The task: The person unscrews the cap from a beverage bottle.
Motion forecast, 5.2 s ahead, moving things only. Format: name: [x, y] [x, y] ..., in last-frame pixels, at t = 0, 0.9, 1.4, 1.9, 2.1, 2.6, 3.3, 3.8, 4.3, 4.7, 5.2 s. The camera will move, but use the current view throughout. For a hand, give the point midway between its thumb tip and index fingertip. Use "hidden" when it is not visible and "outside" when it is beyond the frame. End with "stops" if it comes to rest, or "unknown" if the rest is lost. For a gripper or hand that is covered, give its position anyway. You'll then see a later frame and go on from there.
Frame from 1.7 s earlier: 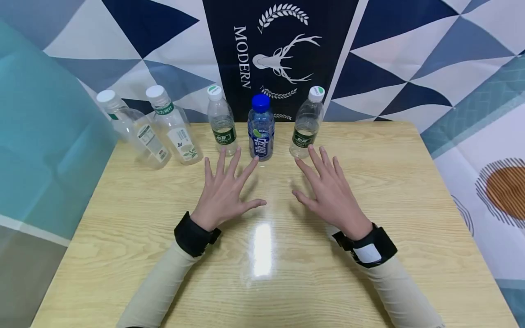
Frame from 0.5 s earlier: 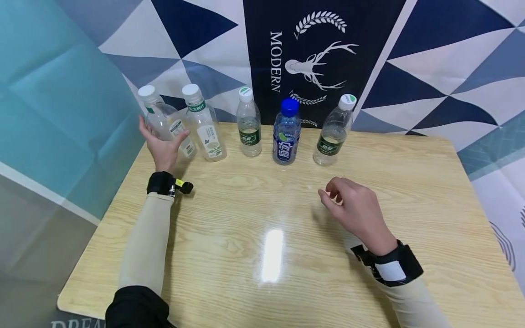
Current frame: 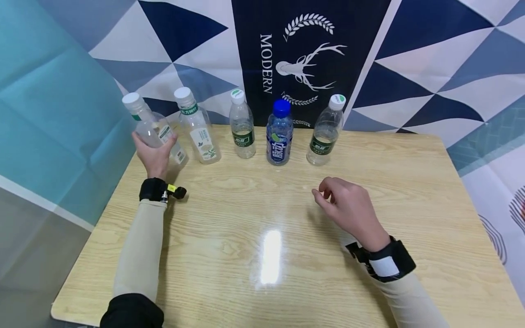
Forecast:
clear square tea bottle with green neck band: [157, 133] [248, 173] [279, 190] [274, 189] [274, 189] [279, 194] [278, 191] [276, 189] stops
white bottle cap: [131, 99] [274, 148] [328, 179] [330, 180] [330, 181] [332, 182] [331, 179] [329, 175] stops
left hand: [168, 129] [260, 177] [291, 193] [289, 188] [289, 189] [293, 196] [291, 192] [289, 190] stops
right hand: [327, 194] [322, 193] [330, 177] [344, 186] [344, 186] [340, 182] [339, 173] [336, 175] [334, 171] [339, 169] [338, 173]

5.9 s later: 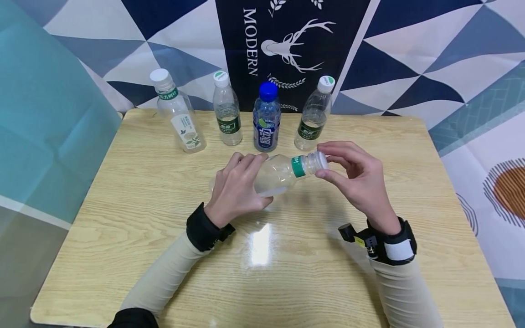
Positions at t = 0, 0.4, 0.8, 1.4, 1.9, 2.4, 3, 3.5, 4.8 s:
clear square tea bottle with green neck band: [265, 177] [265, 177] [265, 177] [267, 176] [267, 174] [268, 175] [257, 163] [214, 165] [140, 121]
white bottle cap: [321, 161] [321, 161] [322, 164] [365, 173] [371, 191] stops
left hand: [278, 177] [278, 177] [279, 179] [279, 177] [279, 177] [280, 176] [272, 164] [229, 162] [149, 121]
right hand: [330, 162] [329, 162] [330, 166] [368, 174] [374, 192] [370, 183] [317, 163] [316, 167] [314, 169]

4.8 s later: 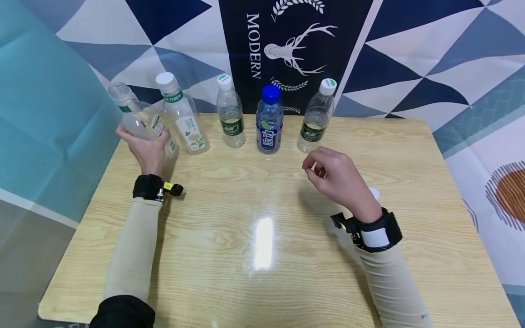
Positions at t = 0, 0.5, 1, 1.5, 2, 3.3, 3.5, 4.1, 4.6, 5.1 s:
clear square tea bottle with green neck band: [185, 116] [185, 116] [185, 116] [183, 115] [184, 111] [252, 161] [266, 169] [280, 178] stops
white bottle cap: [166, 80] [166, 80] [166, 80] [166, 80] [169, 76] [268, 124] [295, 138] [338, 162] hidden hidden
left hand: [155, 122] [171, 141] [201, 134] [196, 122] [197, 112] [263, 159] [277, 170] [288, 183] [284, 179] [284, 179]
right hand: [316, 170] [316, 169] [317, 169] [316, 170] [316, 171] [313, 164] [317, 163] [335, 163] [347, 163] [347, 163]

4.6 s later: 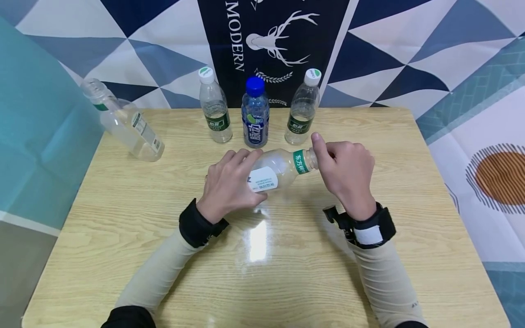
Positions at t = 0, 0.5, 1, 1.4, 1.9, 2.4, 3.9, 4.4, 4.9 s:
right hand: [333, 155] [333, 156] [330, 156] [327, 156] [321, 148] [324, 153] [323, 149] stops

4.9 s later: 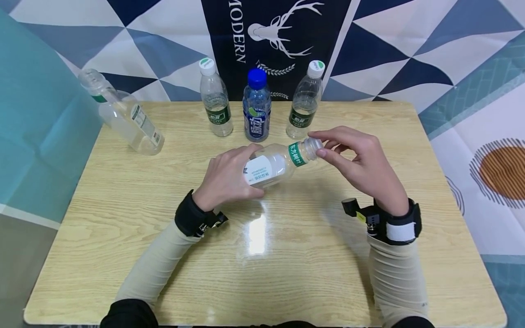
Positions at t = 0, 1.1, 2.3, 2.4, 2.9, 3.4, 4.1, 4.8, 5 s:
clear square tea bottle with green neck band: [263, 167] [264, 167] [264, 166] [265, 166] [265, 167] [264, 165] [261, 160] [221, 133] [196, 125]
white bottle cap: [316, 146] [318, 145] [387, 164] [386, 171] [379, 178] stops
left hand: [273, 171] [273, 171] [273, 172] [274, 172] [274, 173] [273, 171] [269, 165] [236, 136] [214, 127]
right hand: [324, 145] [325, 144] [392, 164] [393, 171] [386, 180] [383, 176] [311, 148] [309, 155] [308, 156]

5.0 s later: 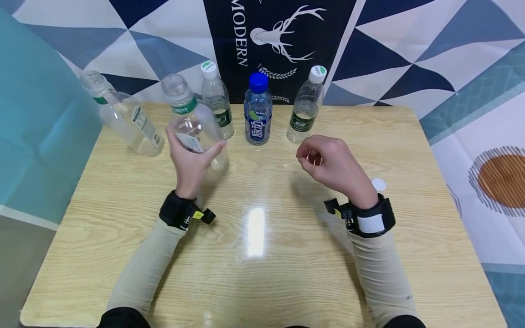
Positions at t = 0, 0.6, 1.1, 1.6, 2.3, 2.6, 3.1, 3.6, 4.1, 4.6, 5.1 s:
clear square tea bottle with green neck band: [198, 128] [174, 110] [171, 104] stops
small water bottle with dark green label: [217, 102] [217, 102] [217, 102] [217, 102] [217, 102] [217, 102] [217, 102] [217, 102] [229, 142] [263, 168] [260, 168]
left hand: [215, 130] [188, 110] [187, 105] [182, 107] [221, 120] [223, 104] [229, 96] [232, 99] [247, 139] [277, 168] [275, 164]
right hand: [309, 159] [304, 161] [307, 160] [307, 161] [309, 162] [309, 163] [308, 163] [307, 163] [303, 159] [303, 153] [323, 156]

